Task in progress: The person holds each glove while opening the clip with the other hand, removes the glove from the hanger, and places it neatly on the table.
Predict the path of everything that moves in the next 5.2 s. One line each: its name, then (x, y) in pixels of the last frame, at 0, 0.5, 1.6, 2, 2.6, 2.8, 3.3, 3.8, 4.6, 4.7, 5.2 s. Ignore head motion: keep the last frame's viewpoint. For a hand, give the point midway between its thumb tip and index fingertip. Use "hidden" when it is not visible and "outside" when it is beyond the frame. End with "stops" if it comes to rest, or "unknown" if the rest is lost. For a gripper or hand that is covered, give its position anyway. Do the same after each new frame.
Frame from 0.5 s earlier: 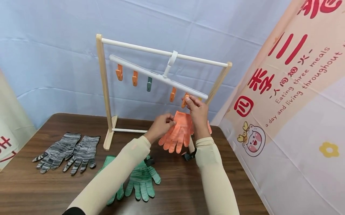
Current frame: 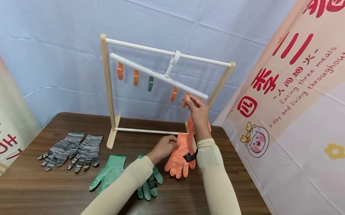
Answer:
orange glove: (181, 156) (177, 171) (179, 173) stops
orange glove: (190, 125) (190, 125) (191, 121) (194, 119) (195, 119) (195, 119) (194, 123) (192, 130) (200, 156) (201, 159) hidden
left hand: (183, 144) (178, 157) (176, 141) (180, 128) (192, 111) (193, 111) (197, 114) (196, 121) (203, 146) (205, 148) unknown
right hand: (192, 97) (191, 97) (196, 105) (205, 107) (209, 101) (208, 100) stops

